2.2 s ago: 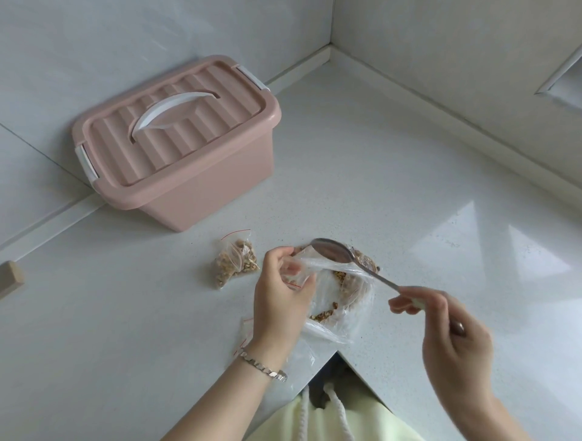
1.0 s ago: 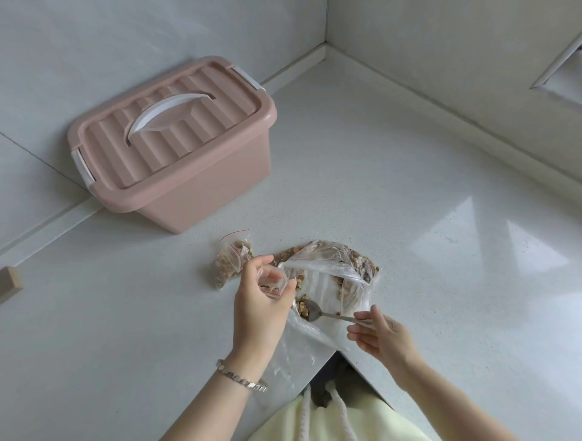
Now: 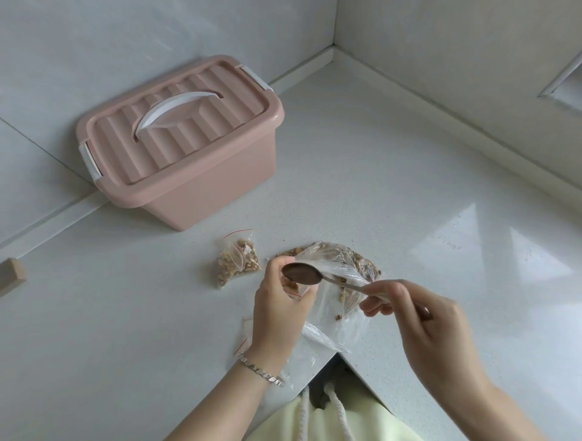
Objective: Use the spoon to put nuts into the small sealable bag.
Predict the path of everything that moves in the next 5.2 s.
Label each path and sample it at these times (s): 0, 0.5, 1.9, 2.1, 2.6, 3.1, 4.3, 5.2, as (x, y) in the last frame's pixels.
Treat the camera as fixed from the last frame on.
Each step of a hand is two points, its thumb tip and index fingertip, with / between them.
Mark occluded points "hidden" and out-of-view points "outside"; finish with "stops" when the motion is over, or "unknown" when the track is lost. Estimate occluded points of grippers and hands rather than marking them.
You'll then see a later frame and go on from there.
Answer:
metal spoon: (341, 283) (358, 287) (369, 287) (368, 285) (368, 284) (368, 283) (371, 293) (395, 273)
large clear plastic bag of nuts: (335, 291) (335, 291) (335, 291) (335, 291) (335, 291) (335, 291) (335, 291) (320, 288)
small sealable bag: (296, 286) (259, 282) (292, 284) (293, 283) (307, 277) (306, 276) (211, 275) (217, 277)
left hand: (316, 285)/(301, 261) (283, 276)/(263, 257) (309, 288)/(293, 264) (311, 290)/(295, 264) (329, 277)/(310, 258) (329, 277)/(313, 254) (231, 270)/(203, 258) (294, 276)/(278, 264)
right hand: (398, 280)/(360, 292) (386, 288)/(368, 292) (422, 275)/(391, 290) (427, 269)/(394, 287) (449, 290)/(390, 289) (449, 293)/(391, 290) (430, 283)/(389, 301) (312, 265)/(305, 228)

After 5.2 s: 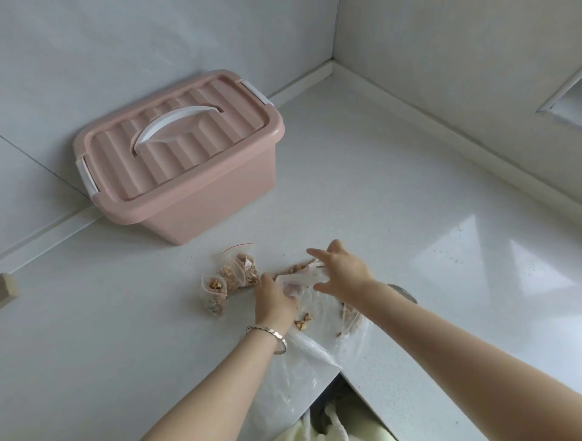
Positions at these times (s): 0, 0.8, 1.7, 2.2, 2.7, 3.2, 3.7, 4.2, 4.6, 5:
metal spoon: (398, 291) (381, 289) (379, 284) (394, 288) (422, 323) (434, 332) (423, 270) (405, 266) (393, 263) (432, 273)
large clear plastic bag of nuts: (323, 309) (349, 305) (348, 292) (349, 270) (349, 265) (343, 284) (337, 279) (340, 296) (339, 290) (338, 296)
left hand: (294, 293)/(278, 280) (319, 263)/(313, 264) (317, 246)/(323, 248) (345, 282)/(305, 258) (281, 266)/(284, 260) (295, 253)/(295, 253) (315, 285)/(320, 277) (311, 280)/(292, 277) (312, 298)/(319, 257) (288, 311)/(310, 276)
right hand: (313, 282)/(306, 243) (374, 297)/(367, 294) (366, 283)/(353, 264) (348, 241)/(355, 253) (382, 257)/(389, 257) (360, 283)/(379, 295) (363, 260)/(325, 236) (343, 277)/(377, 294) (340, 301)/(336, 292) (361, 313)/(341, 268)

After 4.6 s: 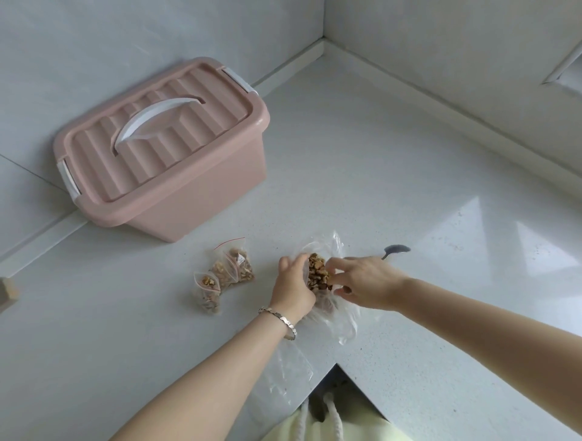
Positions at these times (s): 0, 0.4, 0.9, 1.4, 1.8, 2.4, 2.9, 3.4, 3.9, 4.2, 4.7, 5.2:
metal spoon: (387, 254) (428, 262) (427, 280) (384, 296) (344, 311) (352, 312) (363, 313) (368, 331) (373, 350) (377, 362) (371, 296) (386, 365)
large clear plastic bag of nuts: (326, 286) (326, 290) (323, 284) (312, 310) stops
small sealable bag: hidden hidden hidden (270, 339) (272, 349) (256, 311) (312, 306) (307, 310) (313, 315) (311, 302) (323, 287) (324, 296)
left hand: (305, 291)/(312, 250) (282, 305)/(304, 269) (312, 317)/(294, 268) (280, 333)/(268, 324) (269, 344)/(263, 330) (262, 296)/(254, 294) (306, 298)/(317, 296) (318, 310)/(328, 320) (318, 310)/(331, 318) (325, 308)/(322, 320) (319, 293)/(303, 320) (363, 322)/(316, 239)
right hand: (333, 294)/(330, 285) (356, 304)/(336, 259) (353, 305)/(343, 252) (346, 281)/(342, 267) (320, 314)/(316, 303) (320, 312)/(314, 301) (314, 301)/(309, 300) (310, 327)/(303, 310) (319, 316)/(310, 319) (320, 310)/(319, 320) (338, 284)/(337, 290) (321, 289)/(323, 296)

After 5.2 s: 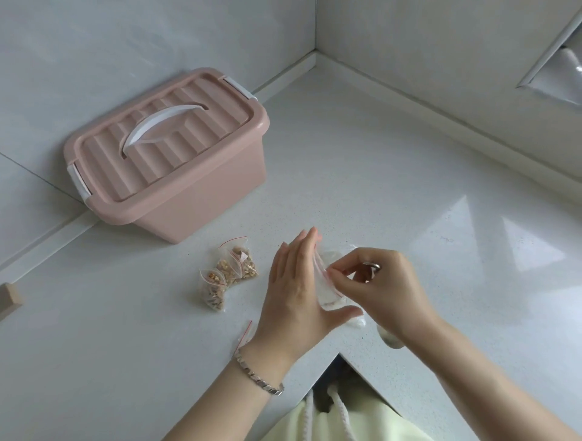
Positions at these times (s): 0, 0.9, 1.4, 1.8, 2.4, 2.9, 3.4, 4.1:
metal spoon: (387, 335) (398, 267) (367, 279) (356, 270) (342, 280) (333, 288) (345, 272) (337, 282)
small sealable bag: (327, 277) (273, 283) (272, 292) (265, 297) (271, 298) (266, 300) (281, 291) (259, 299)
left hand: (365, 300)/(318, 226) (292, 282)/(276, 256) (286, 300)/(267, 265) (273, 303)/(263, 264) (293, 299)/(282, 288) (289, 298)/(274, 282) (303, 288)/(289, 280) (285, 298)/(267, 277)
right hand: (325, 271)/(327, 276) (413, 210)/(396, 258) (391, 258)/(376, 273) (378, 265)/(363, 271) (369, 273)/(351, 283) (360, 274)/(343, 288) (391, 258)/(362, 273) (353, 285)/(343, 290)

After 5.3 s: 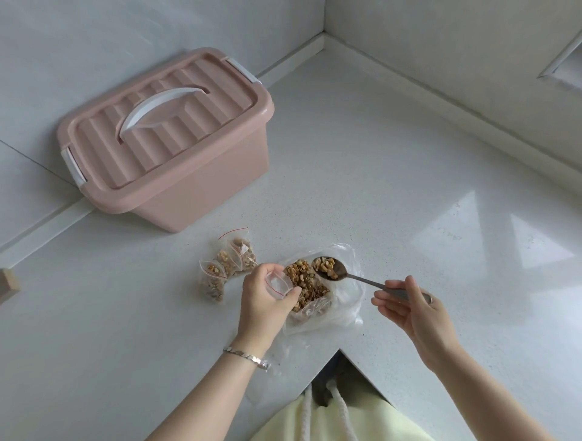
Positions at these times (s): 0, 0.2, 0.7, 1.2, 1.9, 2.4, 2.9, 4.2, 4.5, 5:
metal spoon: (366, 281) (360, 273) (332, 286) (345, 277) (343, 285) (340, 291) (353, 296) (361, 291) (342, 302) (348, 308)
small sealable bag: (278, 285) (288, 285) (299, 289) (273, 291) (282, 286) (282, 289) (276, 294) (277, 288) (285, 298) (284, 298)
left hand: (301, 287)/(288, 271) (311, 286)/(296, 273) (321, 291)/(306, 268) (295, 292)/(281, 278) (305, 291)/(293, 279) (303, 294)/(293, 281) (298, 296)/(286, 281) (297, 286)/(281, 273) (300, 299)/(288, 289) (301, 303)/(293, 289)
right hand: (407, 274)/(382, 284) (412, 264)/(381, 279) (352, 272)/(340, 294) (366, 278)/(354, 285) (369, 281)/(352, 289) (360, 289)/(345, 298) (391, 289)/(368, 300) (384, 287)/(370, 298) (362, 304)/(350, 315) (378, 299)/(358, 310)

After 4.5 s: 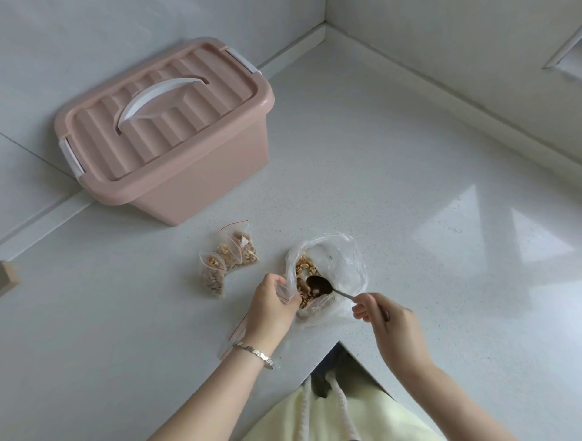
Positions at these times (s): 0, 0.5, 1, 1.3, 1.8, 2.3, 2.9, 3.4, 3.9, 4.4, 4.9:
metal spoon: (342, 294) (348, 300) (365, 287) (372, 268) (364, 272) (372, 268) (366, 277) (392, 259) (353, 291) (341, 279) (337, 282)
small sealable bag: (285, 290) (284, 291) (276, 282) (304, 274) (319, 271) (314, 269) (316, 264) (294, 274) (265, 291) (278, 289) (278, 282)
left hand: (300, 292)/(288, 281) (301, 295)/(293, 282) (298, 280)/(281, 264) (324, 275)/(304, 256) (349, 273)/(327, 255) (341, 269)/(320, 253) (337, 258)/(319, 247) (319, 259)/(301, 247) (289, 288)/(271, 275) (298, 288)/(283, 275) (295, 283)/(284, 271)
right hand: (363, 296)/(350, 307) (378, 292)/(358, 302) (411, 280)/(383, 291) (428, 267)/(394, 275) (416, 275)/(382, 282) (433, 278)/(394, 283) (433, 296)/(385, 296) (459, 279)/(411, 275) (372, 296)/(359, 303) (362, 292)/(346, 292) (356, 290)/(344, 293)

